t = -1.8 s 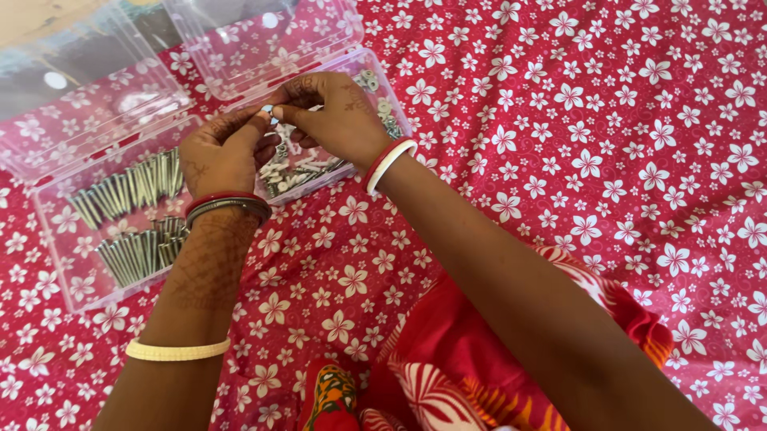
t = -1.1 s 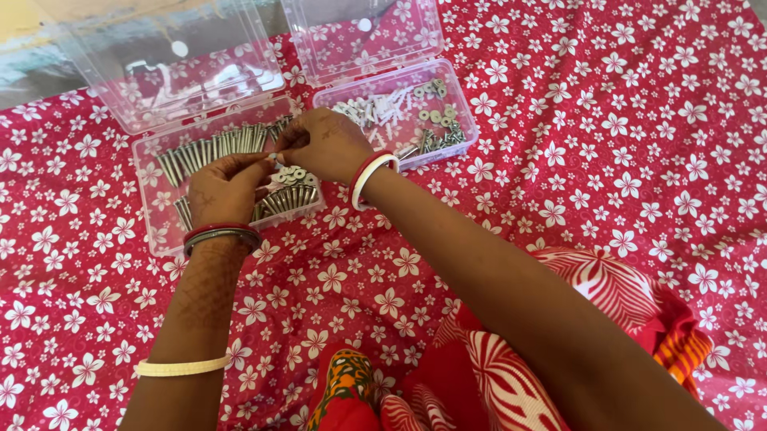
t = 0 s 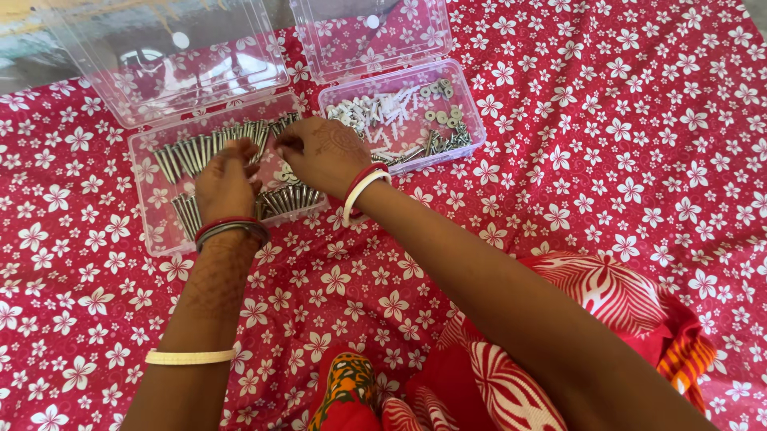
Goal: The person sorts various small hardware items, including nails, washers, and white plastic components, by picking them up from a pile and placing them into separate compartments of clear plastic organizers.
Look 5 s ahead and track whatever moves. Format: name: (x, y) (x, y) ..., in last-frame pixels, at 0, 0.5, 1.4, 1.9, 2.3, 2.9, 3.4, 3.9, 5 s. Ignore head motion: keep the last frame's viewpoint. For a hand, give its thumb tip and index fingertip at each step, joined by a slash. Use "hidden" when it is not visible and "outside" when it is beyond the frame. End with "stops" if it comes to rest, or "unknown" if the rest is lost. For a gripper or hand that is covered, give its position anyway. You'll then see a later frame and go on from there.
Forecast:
left hand: (233, 143)/(251, 141) (207, 113)/(257, 104) (302, 84)/(339, 86) (348, 71)/(369, 74) (379, 76)/(409, 88) (413, 90)/(419, 107) (414, 94)/(414, 123) (420, 110)/(421, 98) (373, 113)/(372, 107)
right hand: (281, 151)/(281, 145) (314, 78)/(301, 94) (432, 65)/(401, 89) (448, 63)/(420, 73) (439, 94)/(427, 77) (432, 113)/(435, 113) (432, 111)/(434, 108) (435, 101)/(434, 100) (397, 105)/(391, 104)

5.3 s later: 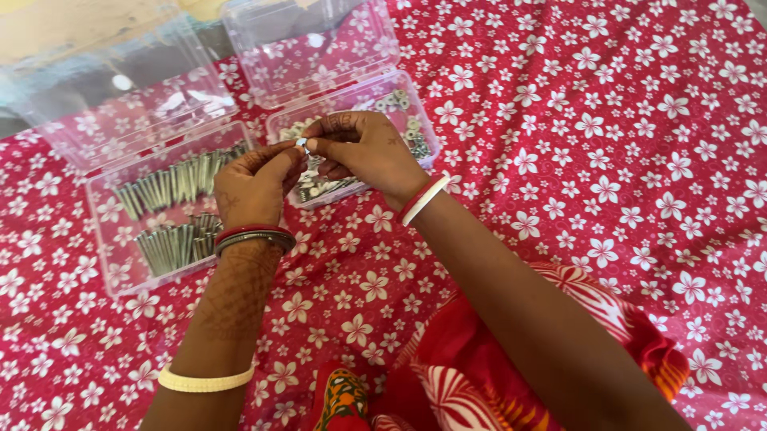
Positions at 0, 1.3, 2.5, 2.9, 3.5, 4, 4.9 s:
small metal washer: (302, 144) (229, 194) hidden hidden hidden hidden hidden
left hand: (289, 153)/(292, 147) (227, 200)/(221, 188) (171, 123)/(240, 102) (237, 108)/(263, 102) (325, 93)/(369, 99) (368, 99)/(381, 122) (376, 127)/(381, 114)
right hand: (313, 143)/(307, 140) (229, 189)/(228, 183) (324, 82)/(297, 94) (384, 68)/(347, 78) (373, 114)/(372, 107) (388, 122)/(398, 118) (385, 120)/(389, 118)

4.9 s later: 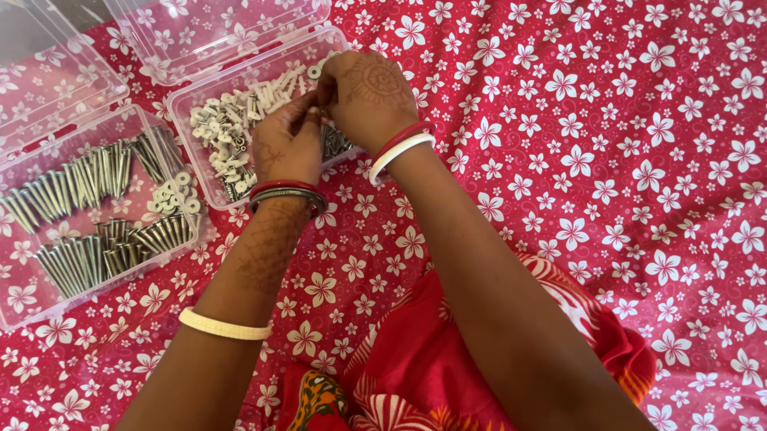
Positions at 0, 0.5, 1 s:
small metal washer: hidden (288, 81) (244, 101)
left hand: (316, 109)/(321, 93) (279, 85)/(279, 80) (234, 107)/(237, 99)
right hand: (325, 99)/(330, 98) (297, 77)/(297, 69) (253, 97)/(251, 90)

